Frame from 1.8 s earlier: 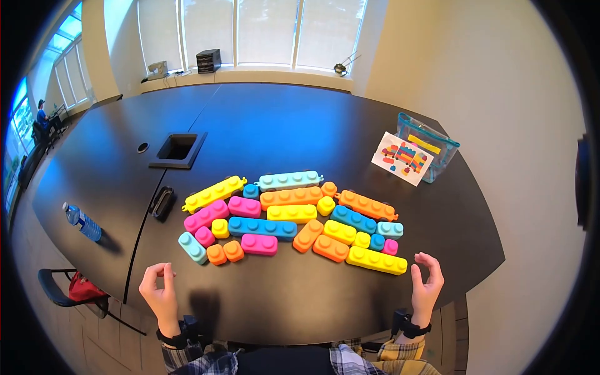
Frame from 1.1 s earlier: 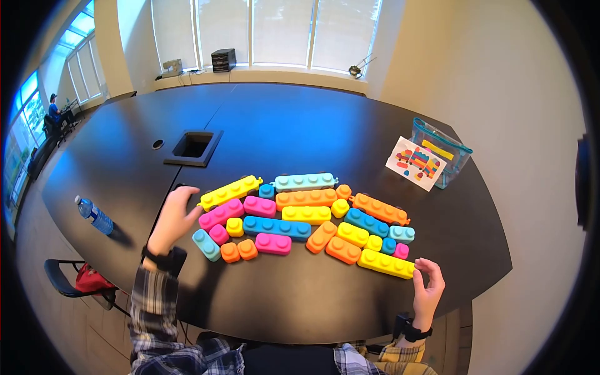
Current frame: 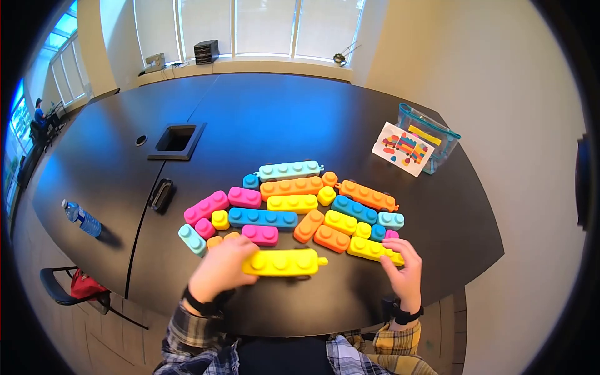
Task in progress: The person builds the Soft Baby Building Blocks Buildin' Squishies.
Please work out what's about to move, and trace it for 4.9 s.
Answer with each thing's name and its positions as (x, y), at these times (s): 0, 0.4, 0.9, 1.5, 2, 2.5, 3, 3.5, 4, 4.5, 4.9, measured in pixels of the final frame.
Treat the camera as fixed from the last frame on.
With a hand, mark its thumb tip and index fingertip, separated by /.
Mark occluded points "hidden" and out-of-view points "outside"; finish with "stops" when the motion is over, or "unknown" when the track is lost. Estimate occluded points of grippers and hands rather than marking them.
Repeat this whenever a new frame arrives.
yellow wheeled base block: (279, 262) (301, 266) (296, 267) stops
pink one-stud block: (204, 228) (204, 228) (204, 228) (204, 228) (204, 227) (216, 223) (266, 262) stops
left hand: (255, 275)/(254, 248) (278, 277)/(280, 255) (271, 278)/(274, 249) (272, 279)/(274, 254) (202, 232)/(195, 222) (214, 231)/(210, 216) (263, 267)/(266, 248) (268, 270)/(267, 253) (269, 272)/(269, 250) (193, 211)/(186, 191) (193, 212)/(186, 197)
right hand: (381, 254)/(386, 244) (334, 274)/(336, 256) (331, 272)/(328, 256) (331, 271)/(329, 258) (332, 271)/(330, 254) (331, 271)/(329, 256) (331, 270)/(327, 257) (331, 270)/(327, 257) (330, 272)/(329, 258) (336, 270)/(335, 254) (341, 268)/(342, 255)

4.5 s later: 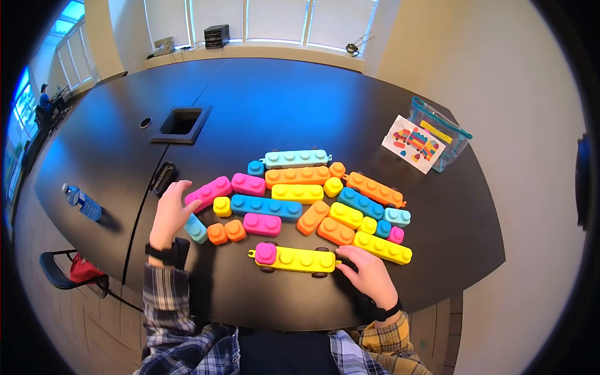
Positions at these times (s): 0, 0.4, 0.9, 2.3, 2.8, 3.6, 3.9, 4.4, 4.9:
pink three-stud block: (208, 192) (205, 184) (299, 245) (308, 253) stops
yellow one-stud block: (222, 206) (222, 206) (222, 206) (222, 206) (222, 206) (223, 206) (249, 219) (282, 248) (283, 250)
left hand: (194, 197)/(188, 176) (195, 198)/(188, 182) (277, 255)/(281, 228) (268, 260)/(272, 237) (267, 259)/(269, 237) (218, 209)/(222, 194) (248, 230)/(252, 206) (280, 260)/(287, 236) (283, 262)/(288, 238)
right hand: (339, 265)/(339, 249) (344, 264)/(345, 250) (317, 260)/(319, 227) (325, 263)/(323, 243) (323, 261)/(324, 241) (328, 261)/(331, 242) unknown

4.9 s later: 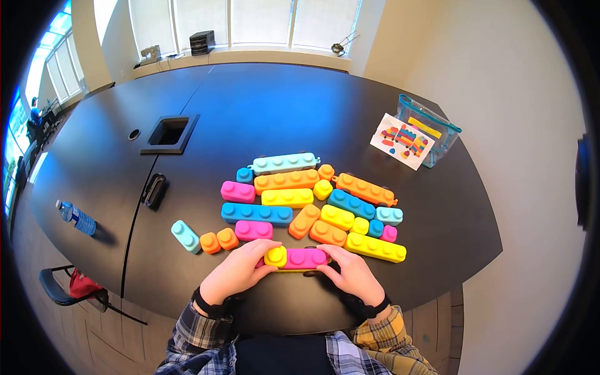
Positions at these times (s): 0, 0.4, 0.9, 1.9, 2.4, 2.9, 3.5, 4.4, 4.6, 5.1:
pink three-stud block: (302, 259) (297, 258) (296, 257) (300, 259) (295, 264) (288, 272) stops
light blue two-stud block: (186, 236) (186, 236) (186, 236) (207, 223) (299, 258) (313, 253) (311, 255) stops
orange one-stud block: (210, 243) (210, 243) (210, 243) (210, 243) (210, 243) (210, 243) (210, 243) (214, 265) (210, 265) (291, 250)
left hand: (276, 268)/(280, 244) (259, 266)/(260, 240) (253, 261)/(258, 243) (203, 238)/(194, 211) (289, 275)/(292, 240) (268, 264)/(266, 250) (266, 264)/(265, 249) (222, 275)/(219, 244) (209, 276)/(209, 253) (292, 263)/(287, 232)
right hand: (318, 266)/(319, 245) (317, 265)/(318, 244) (318, 265)/(321, 245) (321, 266)/(322, 244) (305, 273)/(306, 243) (322, 265)/(314, 240) (312, 268)/(308, 245) (320, 265)/(322, 243) (318, 265)/(320, 242) (313, 267)/(314, 241)

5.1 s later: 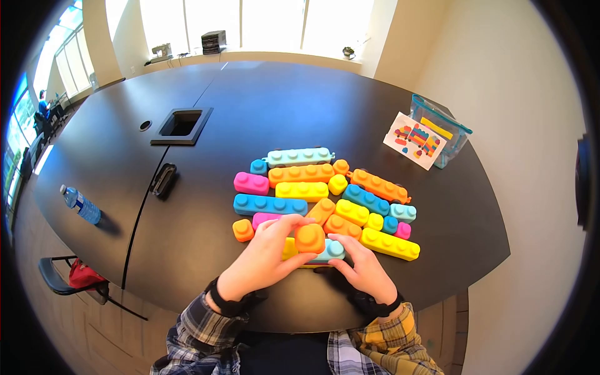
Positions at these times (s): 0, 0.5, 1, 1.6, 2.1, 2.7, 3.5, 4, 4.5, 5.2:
yellow wheeled base block: (307, 266) (315, 265) (293, 264) (292, 264) (301, 266) (296, 265) (292, 267) (223, 179) (220, 183) (227, 192)
pink three-stud block: (308, 260) (308, 260) (308, 260) (308, 260) (308, 260) (308, 260) (301, 265) (223, 169) (220, 175) (230, 185)
yellow one-stud block: (289, 247) (289, 247) (289, 247) (289, 247) (289, 247) (289, 247) (279, 248) (193, 172) (198, 174) (208, 184)
light blue two-stud block: (330, 250) (332, 249) (332, 249) (330, 250) (330, 250) (330, 250) (313, 262) (226, 156) (223, 165) (233, 175)
orange one-stud block: (310, 238) (312, 246) (311, 246) (311, 246) (311, 246) (311, 246) (306, 247) (204, 149) (210, 157) (221, 167)
orange one-stud block: (243, 230) (243, 230) (244, 230) (267, 217) (347, 238) (337, 246) (332, 247) (224, 134) (226, 146) (237, 156)
left hand: (309, 254)/(306, 221) (310, 260)/(311, 235) (250, 227)/(249, 205) (267, 229)/(269, 197) (297, 259)/(300, 222) (270, 255)/(274, 236) (275, 264)/(280, 235) (214, 189)/(198, 165) (208, 192)/(195, 172) (216, 203)/(203, 178)
right hand: (328, 260)/(331, 234) (327, 261)/(330, 235) (328, 261)/(330, 235) (334, 255)/(342, 217) (347, 250)/(351, 219) (334, 261)/(337, 236) (326, 264)/(326, 241) (322, 230)/(325, 202) (347, 209)/(349, 195) (311, 159)/(306, 147)

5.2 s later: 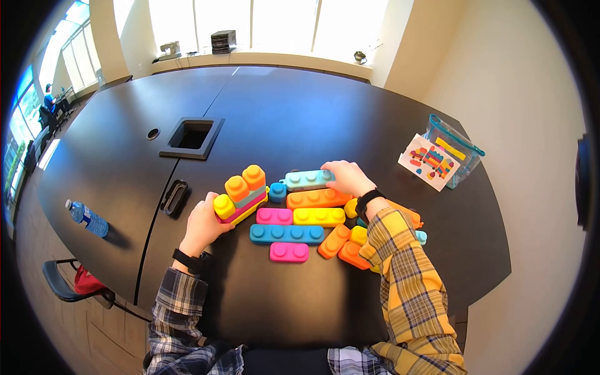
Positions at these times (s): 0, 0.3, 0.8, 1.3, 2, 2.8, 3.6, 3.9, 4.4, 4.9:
light blue wheeled base block: (314, 179) (315, 178) (332, 206) (318, 291) (322, 290) (323, 291) (324, 291) (323, 292) (324, 301) (324, 301)
orange four-stud block: (319, 199) (319, 199) (319, 199) (319, 199) (319, 199) (319, 199) (327, 193) (348, 227) (328, 288) (324, 289)
left hand: (230, 224)/(218, 198) (221, 209)/(206, 186) (276, 261)/(262, 220) (299, 305)/(304, 278) (295, 301)/(298, 280) (295, 298)/(298, 279) (294, 296)/(297, 282) (294, 290)/(296, 272) (296, 294)/(297, 273) (293, 295)/(292, 276)
right hand: (328, 181)/(323, 168) (328, 183)/(320, 167) (353, 226)/(349, 196) (338, 299)/(334, 278) (355, 294)/(353, 281) (364, 248)/(367, 230) (353, 191)/(355, 183) (386, 238)/(392, 223) (361, 291)/(365, 276) (355, 293)/(360, 279)

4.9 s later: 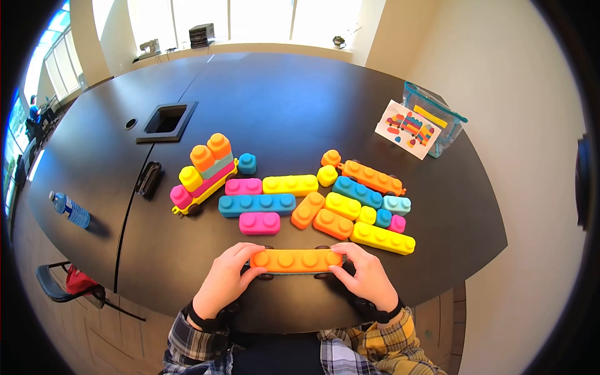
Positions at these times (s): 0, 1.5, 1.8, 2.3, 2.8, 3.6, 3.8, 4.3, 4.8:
dark blue one-stud block: (247, 164) (247, 164) (253, 165) (265, 167) (254, 256) stops
left hand: (263, 268)/(260, 247) (252, 205)/(254, 189) (248, 158)/(252, 155) (256, 165)/(262, 158) (250, 262)/(259, 247) (265, 270)/(264, 240) (264, 269)/(264, 240) (261, 264)/(256, 241) (262, 263)/(257, 243)
right hand: (332, 265)/(336, 249) (329, 262)/(334, 245) (329, 262)/(334, 246) (328, 262)/(334, 245) (327, 262)/(331, 245) (328, 263)/(332, 246) (328, 262)/(331, 247) (326, 263)/(331, 246) (322, 188)/(325, 177)

